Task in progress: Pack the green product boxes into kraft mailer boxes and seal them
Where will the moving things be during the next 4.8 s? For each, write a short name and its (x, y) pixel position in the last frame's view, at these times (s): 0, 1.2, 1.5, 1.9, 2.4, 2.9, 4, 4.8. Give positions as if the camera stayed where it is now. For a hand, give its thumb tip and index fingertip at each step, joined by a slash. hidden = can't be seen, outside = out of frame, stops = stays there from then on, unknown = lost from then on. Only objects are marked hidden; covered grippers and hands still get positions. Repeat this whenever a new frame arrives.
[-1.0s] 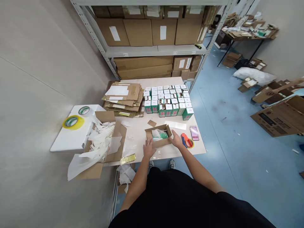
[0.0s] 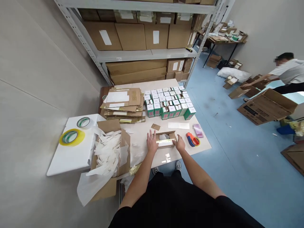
kraft mailer box: (165, 139) (168, 139) (168, 140) (168, 139) (170, 140) (171, 143) stops
orange and blue tape dispenser: (192, 139) (192, 137) (191, 138) (180, 132) (176, 135) (175, 137) (177, 137) (172, 138)
left hand: (158, 142)/(155, 131) (166, 144)/(163, 138) (166, 145)/(162, 139) (166, 145)/(162, 138) (167, 140)/(165, 136) (174, 135)/(174, 135) (161, 133)/(162, 133) (156, 139)/(158, 139)
right hand: (174, 140)/(177, 134) (191, 139)/(192, 139) (190, 141)/(190, 138) (182, 138)/(180, 133) (179, 141)/(176, 137) (178, 144)/(176, 140) (179, 138)/(177, 136) (173, 139)/(175, 138)

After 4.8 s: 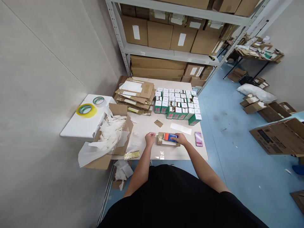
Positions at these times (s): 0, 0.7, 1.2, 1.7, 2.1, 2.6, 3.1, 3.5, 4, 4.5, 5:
kraft mailer box: (167, 141) (167, 140) (168, 141) (172, 141) (173, 140) (174, 139) (172, 139) (165, 138) (159, 138) (164, 138) (164, 136)
orange and blue tape dispenser: (171, 137) (169, 138) (168, 138) (173, 138) (182, 139) (193, 141) (191, 141) (181, 139) (160, 133) (163, 133) (180, 135)
left hand: (155, 134)/(156, 135) (160, 136)/(159, 138) (159, 137)/(159, 137) (163, 137)/(162, 136) (164, 136)/(163, 135) (163, 136)/(163, 135) (162, 135)/(162, 135) (155, 135)/(156, 136) (154, 129)/(155, 128) (155, 130)/(156, 129) (156, 130)/(156, 130)
right hand: (171, 138)/(173, 138) (168, 139)/(171, 138) (168, 138)/(172, 138) (172, 139)/(176, 137) (183, 140)/(186, 139) (193, 141)/(197, 141) (192, 141)/(195, 142) (182, 137)/(185, 140) (159, 133)/(164, 133) (164, 133)/(168, 132) (180, 135)/(184, 136)

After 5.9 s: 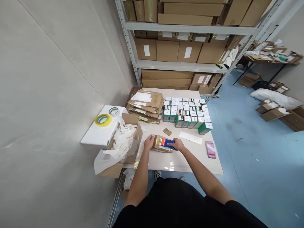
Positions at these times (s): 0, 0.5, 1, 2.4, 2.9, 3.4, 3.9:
kraft mailer box: (161, 144) (169, 149) (177, 148) hidden (164, 146) (174, 146) (178, 145)
orange and blue tape dispenser: (168, 144) (170, 145) (189, 146) (183, 144) (167, 142) (176, 141) (193, 144)
left hand: (153, 136)/(153, 135) (162, 142)/(161, 140) (169, 142)/(168, 140) unknown
right hand: (168, 144)/(172, 144) (170, 146)/(174, 144) (188, 147)/(193, 146) (183, 143)/(188, 145) (167, 141)/(172, 141) (176, 141)/(181, 139) (191, 142)/(196, 144)

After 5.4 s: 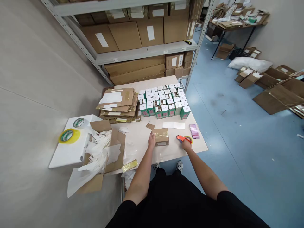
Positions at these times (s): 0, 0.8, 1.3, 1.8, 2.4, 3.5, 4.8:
kraft mailer box: (161, 137) (155, 136) (153, 130) (154, 132) (156, 135) stops
strip of white labels: (174, 125) (174, 125) (174, 125) (174, 125) (174, 126) (184, 121) (188, 126)
left hand: (154, 133)/(153, 131) (148, 136)/(149, 133) (154, 137)/(153, 133) (160, 140)/(158, 136) (166, 126)/(162, 124) (181, 120)/(179, 120) unknown

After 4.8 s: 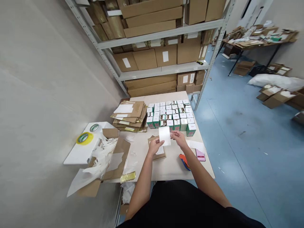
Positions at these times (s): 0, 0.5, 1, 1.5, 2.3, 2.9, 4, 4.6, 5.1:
white shipping label: (165, 136) (156, 134) (156, 135) (158, 142) (158, 147) (144, 153) outside (57, 226) (133, 157)
right hand: (171, 135)/(170, 134) (165, 140)/(165, 141) (164, 142)/(165, 143) (165, 143)/(166, 144) (162, 148)/(163, 149) (144, 153)/(146, 151) (86, 225)/(91, 223) (70, 220)/(80, 221) (135, 162)/(139, 163)

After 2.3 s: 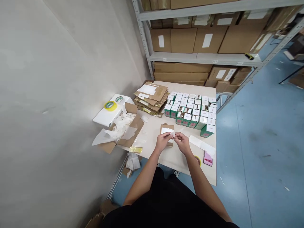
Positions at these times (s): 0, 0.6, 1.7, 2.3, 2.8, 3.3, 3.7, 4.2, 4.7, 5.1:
kraft mailer box: (167, 134) (167, 134) (167, 134) (167, 134) (167, 134) (167, 134) (167, 134) (167, 134) (165, 134) (158, 134)
white shipping label: (171, 135) (156, 135) (51, 196) (81, 162) (145, 135) (161, 135) (165, 136) (166, 136) (165, 135) (154, 134)
left hand: (173, 136)/(173, 133) (150, 135)/(153, 137) (44, 201)/(58, 197) (81, 167)/(87, 165) (147, 146)/(141, 137) (157, 140)/(154, 139) (159, 141)/(158, 141) (159, 142)/(159, 142) (162, 143)/(161, 136) (154, 142)/(153, 137)
right hand: (174, 138)/(174, 138) (156, 136)/(158, 134) (98, 170)/(101, 170) (90, 162)/(96, 165) (146, 140)/(149, 142) (162, 139)/(163, 141) (166, 142)/(168, 140) (165, 143)/(167, 142) (166, 144)/(170, 142) (161, 141)/(165, 139)

